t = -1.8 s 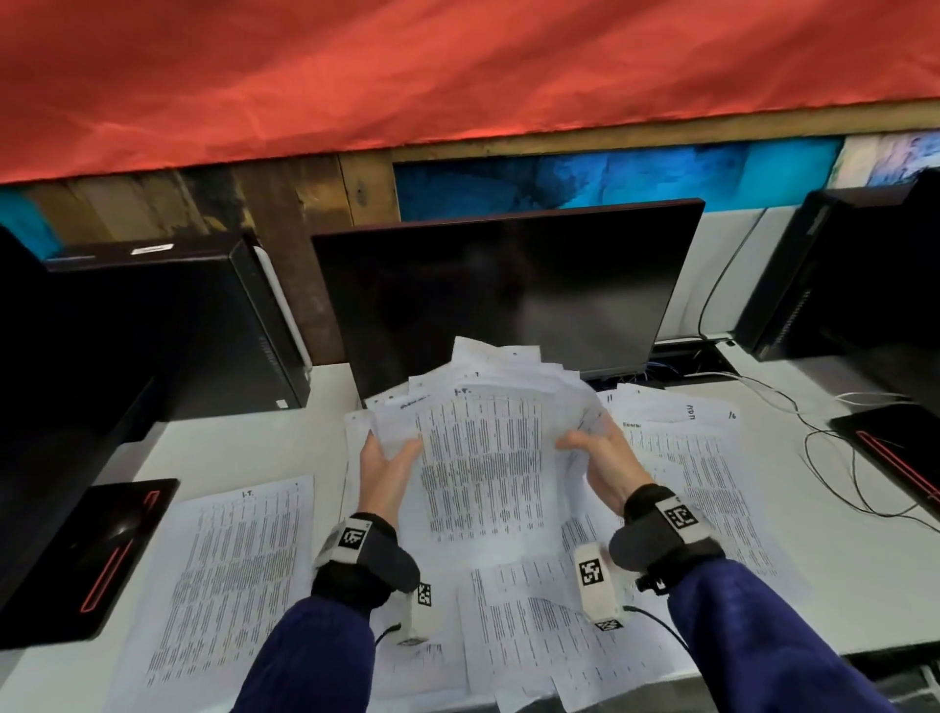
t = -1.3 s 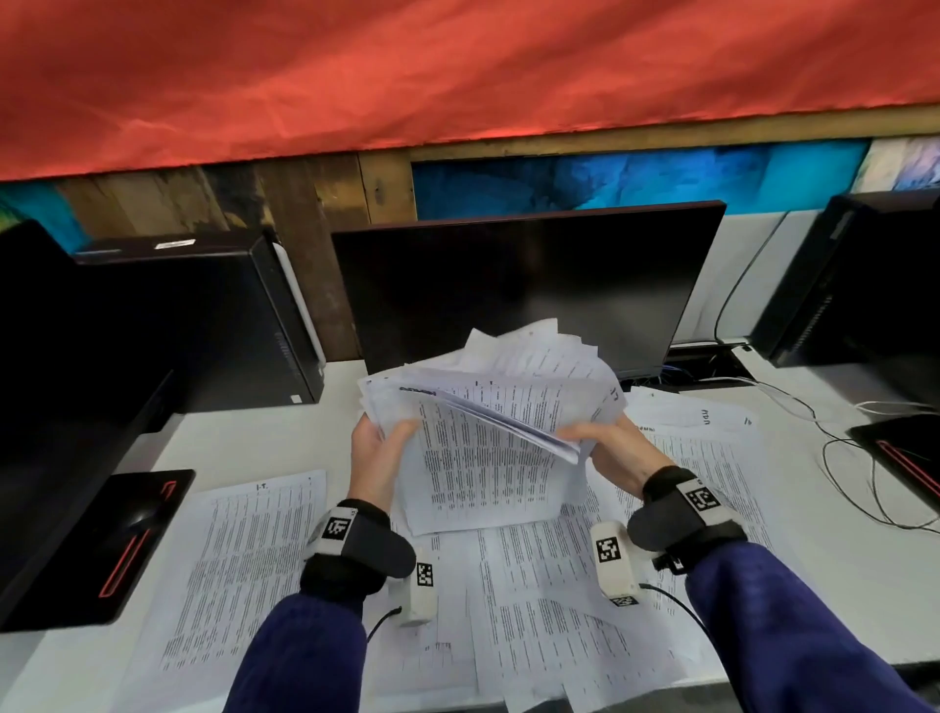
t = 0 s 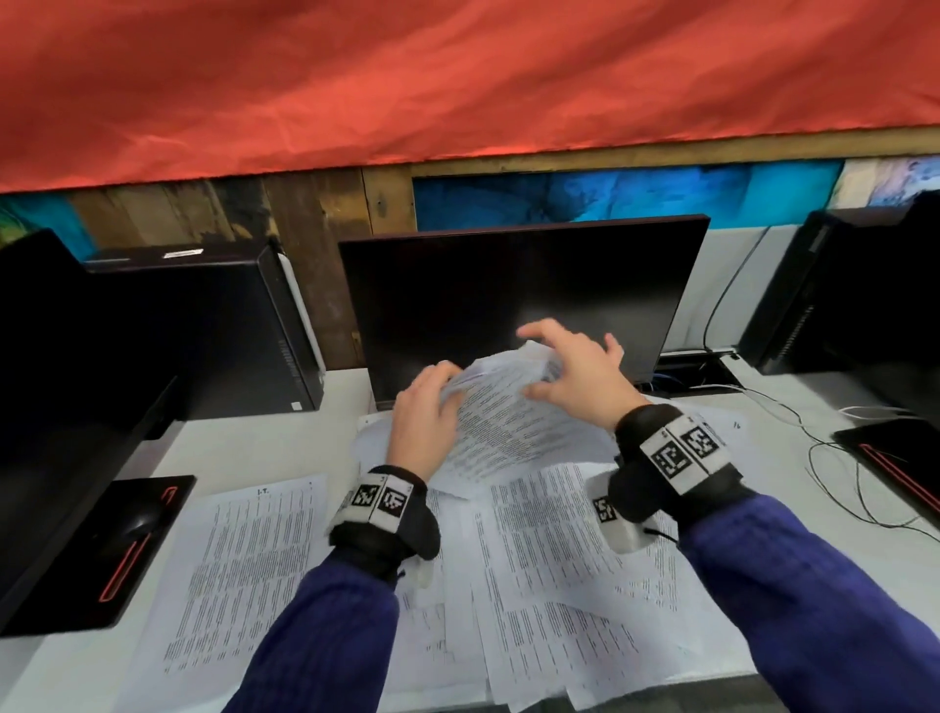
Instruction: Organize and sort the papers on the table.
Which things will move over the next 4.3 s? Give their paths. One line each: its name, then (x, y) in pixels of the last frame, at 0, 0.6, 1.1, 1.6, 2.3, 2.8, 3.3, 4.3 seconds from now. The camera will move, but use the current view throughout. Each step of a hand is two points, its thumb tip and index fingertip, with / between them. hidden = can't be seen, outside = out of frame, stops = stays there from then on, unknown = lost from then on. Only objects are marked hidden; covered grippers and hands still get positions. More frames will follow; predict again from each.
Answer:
stack of printed papers: (502, 419) (496, 429) (505, 431) (535, 412) (498, 452) (484, 462) (523, 459) (470, 453)
left hand: (459, 387)/(464, 378) (416, 417)/(397, 393) (433, 438)/(427, 417) (449, 445)/(435, 428) (433, 449)/(414, 434) (408, 405)/(404, 419) (512, 431)/(499, 417) (424, 457)/(402, 439)
right hand: (523, 389)/(520, 342) (580, 424)/(574, 417) (590, 411)/(582, 400) (614, 381)/(606, 371) (560, 439)/(564, 429) (558, 441)/(548, 402) (572, 444)/(561, 427) (516, 436)/(534, 412)

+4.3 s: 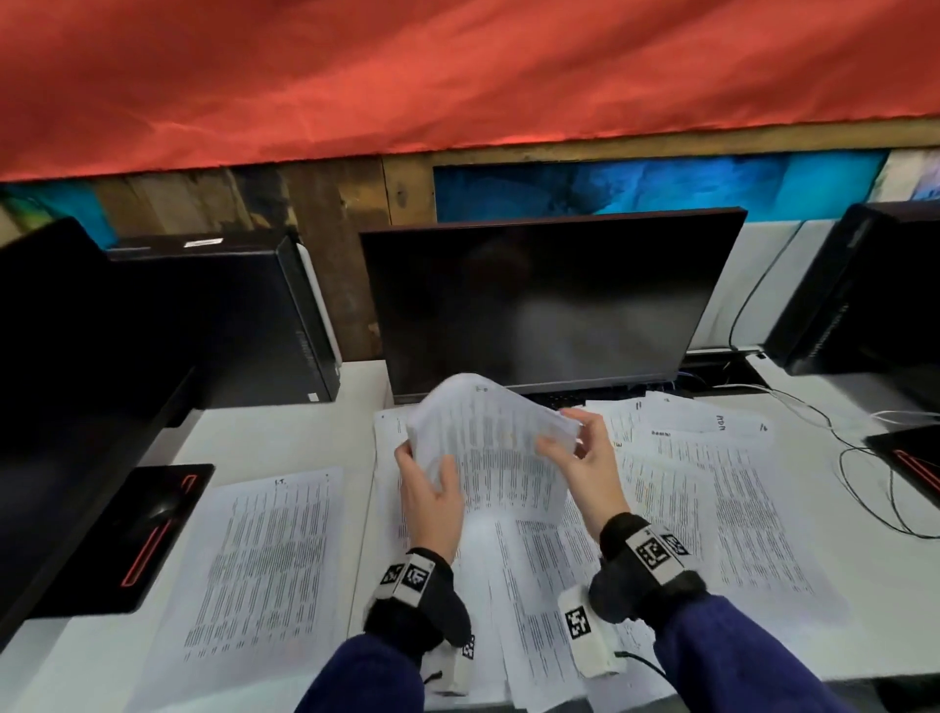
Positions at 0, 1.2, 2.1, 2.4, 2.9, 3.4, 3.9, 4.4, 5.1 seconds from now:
stack of printed papers: (491, 451) (481, 446) (277, 545) (268, 571) (256, 576) stops
stack of printed papers headed Task List: (551, 559) (551, 559) (551, 559) (551, 559) (551, 559) (513, 502) (549, 512) (588, 465) (512, 475)
left hand: (444, 454)/(421, 435) (433, 483)/(414, 454) (218, 605)/(218, 579) (170, 642)/(158, 624) (467, 535)/(445, 526) (437, 548)/(437, 521) (466, 537)/(435, 528) (494, 519)/(478, 488) (441, 527)/(430, 541)
right hand: (539, 436)/(558, 411) (540, 459)/(546, 427) (501, 526)/(513, 516) (502, 525)/(513, 516) (626, 538)/(662, 525) (651, 550)/(668, 536) (620, 548)/(601, 535) (597, 550)/(597, 542) (549, 525)/(566, 508)

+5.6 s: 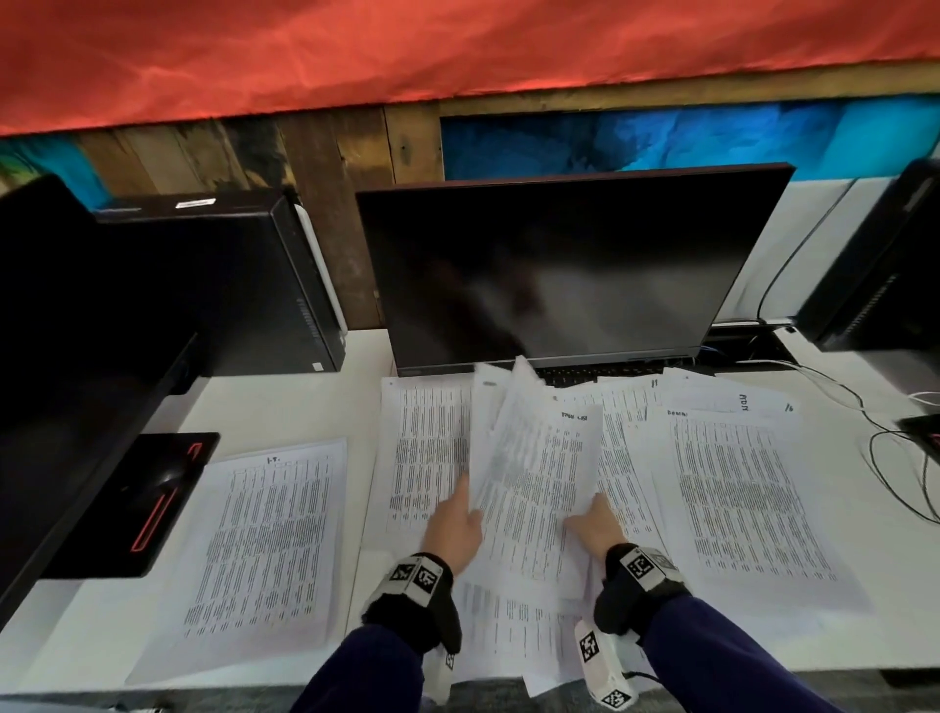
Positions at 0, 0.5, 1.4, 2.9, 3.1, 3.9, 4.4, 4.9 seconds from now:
stack of printed papers headed Task List: (532, 485) (481, 457) (486, 486) (501, 407) (507, 430) (520, 437) (514, 420) (499, 451)
left hand: (477, 507)/(468, 461) (422, 477)/(418, 459) (411, 504)/(394, 481) (460, 414)/(426, 385) (459, 422)/(433, 396) (498, 370)/(506, 371) (432, 387)/(416, 366) (418, 389)/(415, 406)
right hand: (566, 524)/(575, 506) (565, 502)/(575, 481) (522, 515)/(535, 518) (554, 417)/(571, 394) (554, 410)/(568, 395) (552, 380)/(550, 362) (592, 419)/(591, 399) (584, 428)/(596, 378)

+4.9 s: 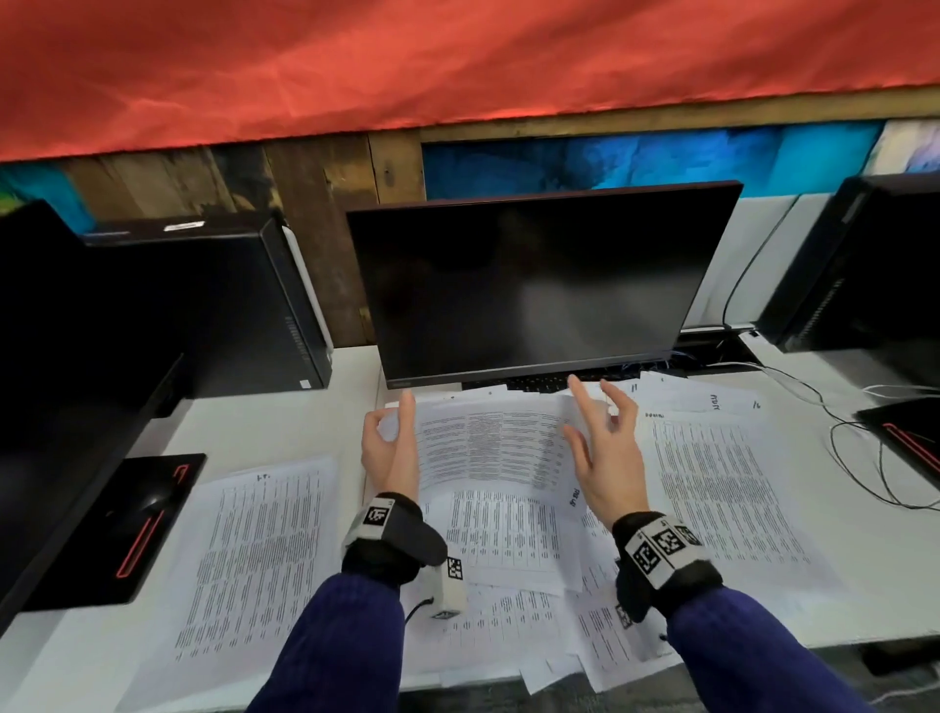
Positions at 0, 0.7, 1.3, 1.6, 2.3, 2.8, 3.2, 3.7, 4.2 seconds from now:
stack of printed papers headed Task List: (492, 445) (503, 448) (520, 411) (492, 398) (490, 418) (486, 413) (476, 421) (298, 509) (271, 562)
left hand: (410, 395)/(407, 413) (428, 397)/(429, 412) (464, 371)/(469, 359) (435, 398)/(424, 375) (436, 424)/(419, 412) (432, 425)/(422, 408) (427, 469)/(421, 449) (239, 570)/(241, 554) (249, 546)/(219, 523)
right hand: (568, 426)/(578, 378) (584, 436)/(586, 388) (586, 441)/(636, 416) (548, 402)/(546, 387) (558, 402)/(542, 331) (546, 379)/(573, 327) (541, 432)/(530, 428) (503, 512)/(517, 496) (547, 515)/(567, 496)

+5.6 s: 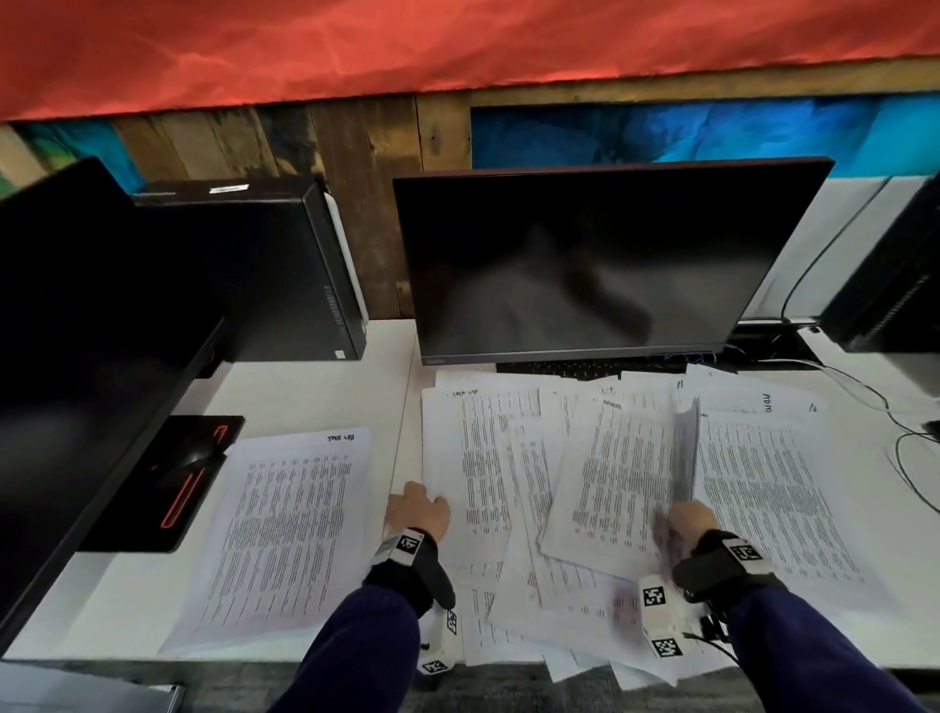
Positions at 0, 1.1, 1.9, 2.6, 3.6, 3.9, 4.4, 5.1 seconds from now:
bundle of printed sheets: (609, 485) (595, 468) (667, 474) (660, 465) (617, 417) (605, 334) (600, 387) (586, 380)
left hand: (435, 497)/(420, 492) (514, 488)/(509, 469) (578, 499)/(563, 487) (589, 473)/(579, 408) (545, 434)/(506, 426) (511, 375)/(494, 359) (532, 376)/(484, 359) (519, 383)/(490, 369)
right hand: (668, 514)/(663, 514) (776, 518)/(820, 505) (726, 483)/(731, 498) (732, 493)/(736, 483) (674, 431)/(671, 412) (670, 363)/(662, 346) (643, 377)/(655, 354) (618, 367)/(616, 351)

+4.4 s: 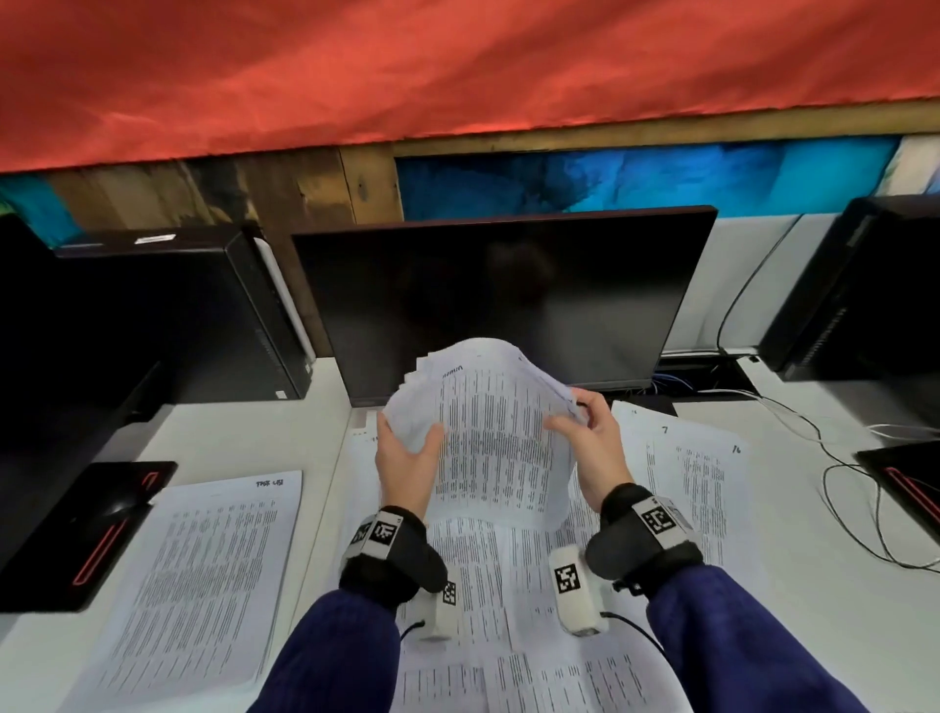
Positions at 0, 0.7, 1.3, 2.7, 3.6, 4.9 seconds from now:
bundle of printed sheets: (489, 437) (476, 429) (504, 413) (488, 449) (509, 451) (497, 444)
left hand: (438, 422)/(395, 405) (425, 430)/(402, 415) (437, 399)/(422, 397) (398, 395)/(393, 421) (479, 412)/(458, 415) (434, 449)/(421, 437)
right hand: (545, 422)/(557, 398) (521, 411)/(520, 396) (554, 378)/(548, 364) (578, 440)/(548, 388) (575, 422)/(554, 390) (555, 410)/(578, 366)

